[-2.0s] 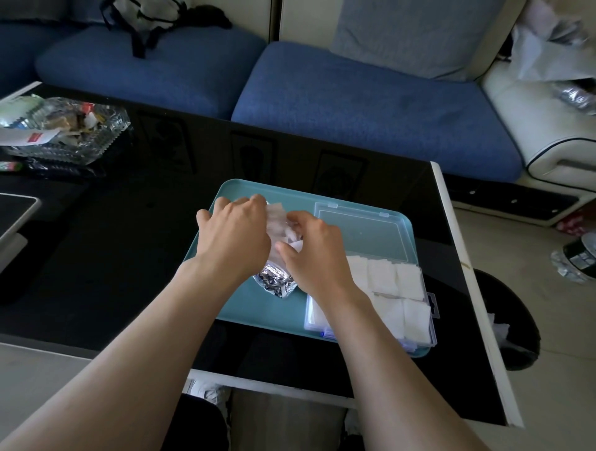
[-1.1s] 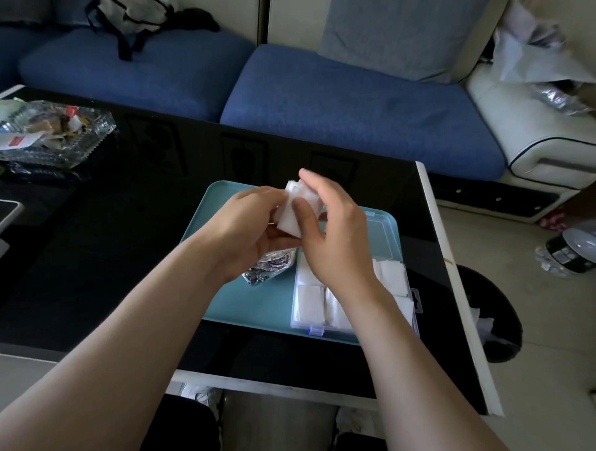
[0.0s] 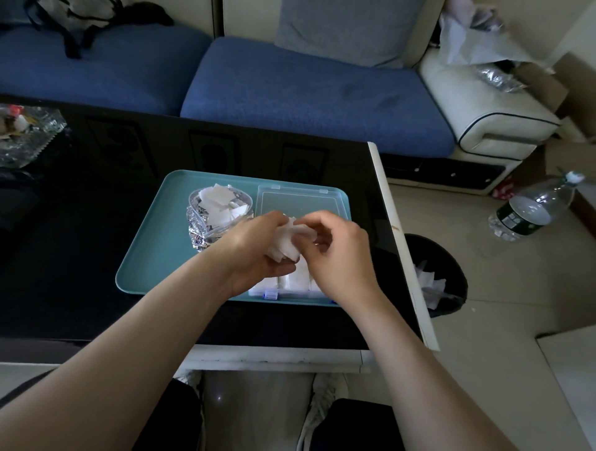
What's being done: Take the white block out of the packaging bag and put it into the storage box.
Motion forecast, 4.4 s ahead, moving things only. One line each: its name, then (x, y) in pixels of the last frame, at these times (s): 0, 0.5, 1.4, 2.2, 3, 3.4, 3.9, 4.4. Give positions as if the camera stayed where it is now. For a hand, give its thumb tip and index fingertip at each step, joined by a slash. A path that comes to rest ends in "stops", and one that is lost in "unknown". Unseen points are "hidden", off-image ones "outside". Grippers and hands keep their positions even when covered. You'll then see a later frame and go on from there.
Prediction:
small stack of white pads: (290, 240) (325, 238) (316, 259) (319, 271) hidden hidden hidden hidden
left hand: (283, 223)/(297, 233) (254, 234)/(261, 243) (276, 298)/(279, 249) (276, 300)/(279, 251) (295, 264)/(282, 259) (276, 268)/(294, 262) (220, 207)/(220, 183) (212, 205)/(213, 189)
right hand: (300, 235)/(297, 225) (331, 240)/(320, 226) (322, 249)/(309, 242) (320, 258)/(314, 247) (294, 268)/(292, 267) (284, 269)/(292, 267) (293, 230)/(279, 217) (249, 218)/(245, 227)

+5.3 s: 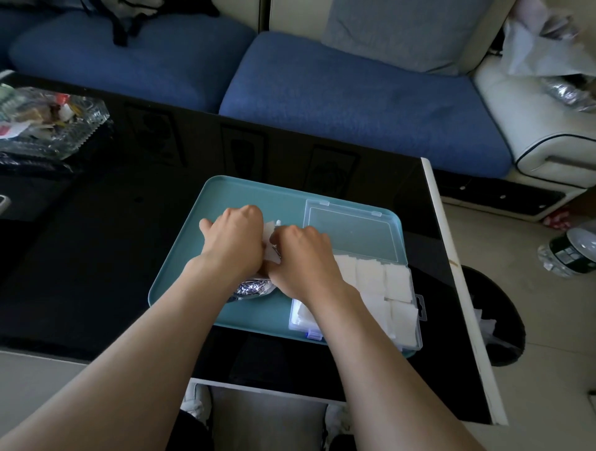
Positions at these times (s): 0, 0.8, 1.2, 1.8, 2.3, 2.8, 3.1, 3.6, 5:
small stack of white pads: (270, 242) (257, 224) (299, 192) (354, 212) (369, 215) (357, 220) (360, 218) (347, 227) (348, 214)
left hand: (248, 245)/(253, 232) (236, 219)/(250, 208) (272, 194)/(293, 179) (332, 201)/(339, 201) (338, 201)/(351, 207) (326, 202)/(336, 213) (325, 203)/(334, 214) (325, 193)/(342, 214) (322, 218)/(345, 212)
right hand: (266, 256)/(270, 254) (278, 231)/(265, 225) (322, 194)/(322, 175) (364, 212)/(362, 178) (372, 207)/(376, 181) (370, 205)/(364, 174) (383, 198)/(373, 171) (351, 207)/(349, 187) (356, 206)/(357, 190)

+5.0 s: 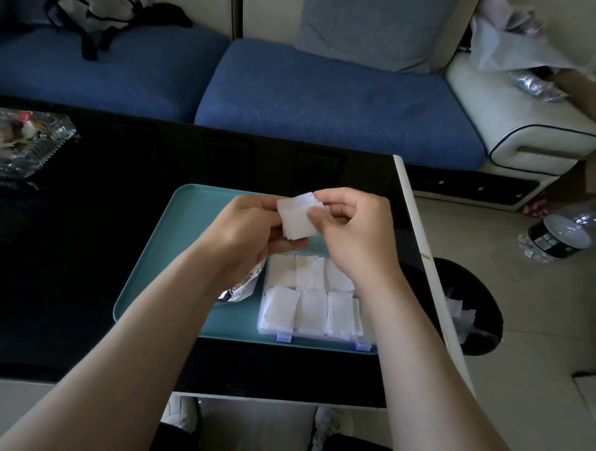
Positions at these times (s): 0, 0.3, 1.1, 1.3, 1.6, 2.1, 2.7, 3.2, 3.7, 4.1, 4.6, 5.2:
silver foil packaging bag: (240, 283) (240, 283) (240, 283) (240, 283) (240, 283) (240, 283) (240, 283) (225, 284) (219, 235) (209, 229) (200, 217) (206, 220)
small stack of white pads: (299, 216) (302, 217) (361, 312) (360, 317) (364, 320) (370, 323) (344, 325) hidden hidden hidden hidden hidden
bunch of white pads: hidden hidden hidden hidden hidden hidden hidden hidden (234, 253) (234, 245) (258, 213) (256, 220)
left hand: (283, 220)/(306, 213) (291, 229)/(298, 210) (334, 312)/(321, 294) (352, 345)/(357, 294) (349, 341)/(345, 308) (361, 347)/(363, 312) (235, 245)/(247, 231) (236, 263)/(220, 247) (228, 268)/(221, 210) (218, 243)/(219, 196) (226, 227)/(211, 184) (232, 230)/(198, 197)
right hand: (315, 206)/(315, 191) (312, 211)/(315, 200) (388, 297)/(366, 294) (372, 303)/(366, 291) (369, 302)/(369, 296) (375, 311)/(370, 289) (339, 255)/(319, 245) (259, 260)/(241, 257) (248, 262)/(241, 248) (216, 243)/(232, 258) (259, 218)/(257, 230) (259, 221)/(252, 220)

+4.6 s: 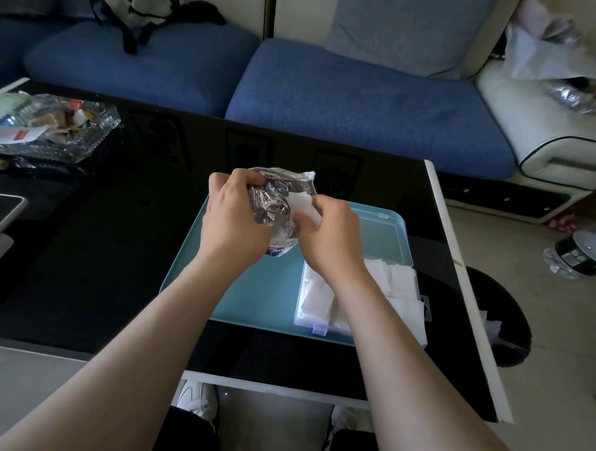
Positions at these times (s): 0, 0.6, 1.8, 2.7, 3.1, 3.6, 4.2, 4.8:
silver foil packaging bag: (277, 206) (277, 210) (278, 222) (279, 213) (281, 214) (280, 208) (281, 226) (285, 222)
bunch of white pads: (304, 208) (299, 216) (290, 236) (291, 227) (294, 223) (295, 225) (320, 204) (296, 227)
left hand: (273, 220)/(260, 178) (277, 223)/(246, 190) (268, 215)/(281, 217) (263, 212)/(274, 214) (262, 215)/(276, 216) (257, 212)/(273, 214) (258, 216)/(262, 221) (264, 214)/(262, 218)
right hand: (303, 214)/(303, 225) (303, 217)/(294, 215) (279, 239)/(282, 214) (286, 232)/(283, 222) (277, 231)/(288, 228) (281, 228)/(286, 228) (309, 218)/(307, 219) (270, 237)/(311, 250)

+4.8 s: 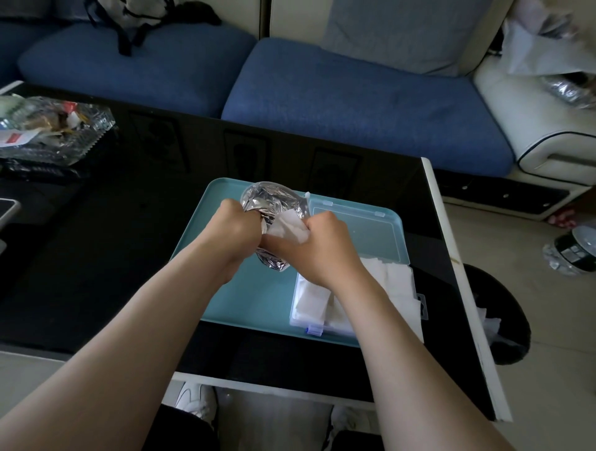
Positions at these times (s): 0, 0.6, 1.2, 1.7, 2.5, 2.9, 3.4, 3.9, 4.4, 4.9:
silver foil packaging bag: (274, 221) (270, 221) (274, 217) (272, 214) (266, 225) (252, 255) stops
bunch of white pads: (289, 227) (311, 217) (288, 228) (301, 222) (321, 212) (318, 212) (333, 210) (344, 234) (352, 219) (351, 212)
left hand: (257, 214)/(256, 218) (245, 209)/(250, 210) (262, 211)/(260, 206) (254, 213)/(261, 210) (248, 216)/(247, 222) (236, 240)/(237, 205) (337, 216)/(340, 211) (345, 227)/(346, 242) (347, 206)/(345, 213) (341, 205)/(343, 211)
right hand: (264, 237)/(305, 250) (305, 227)/(310, 235) (261, 240)/(296, 249) (271, 236)/(297, 244) (301, 226)/(310, 223) (298, 225)/(305, 224) (311, 237)/(306, 230) (365, 244)/(358, 255) (383, 218)/(379, 205) (385, 201)/(386, 196)

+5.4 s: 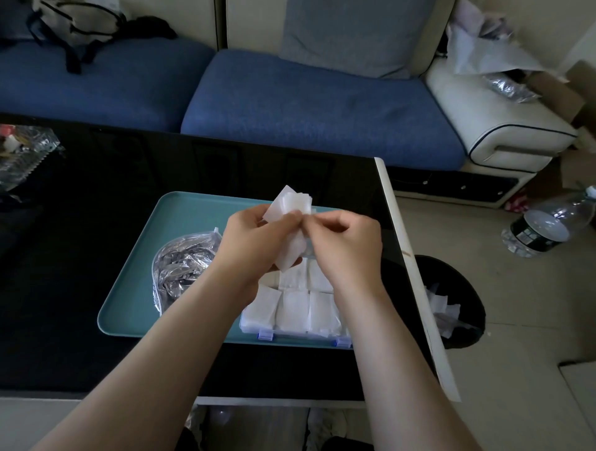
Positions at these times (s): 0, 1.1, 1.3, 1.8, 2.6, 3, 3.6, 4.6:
bunch of white pads: (290, 221) (280, 219) (274, 220) (289, 231) (288, 236) (288, 244) (285, 247) (280, 233)
left hand: (299, 209)/(298, 215) (281, 211)/(278, 213) (274, 213)/(271, 216) (284, 222)/(302, 233) (274, 222)/(295, 228) (280, 209)/(298, 234) (275, 246)/(284, 223) (279, 231)/(269, 220)
right hand: (310, 215)/(310, 212) (314, 207)/(307, 202) (343, 202)/(336, 193) (299, 212)/(306, 203) (300, 216)/(306, 200) (303, 218)/(295, 210) (353, 255)/(341, 239) (302, 243)/(301, 223)

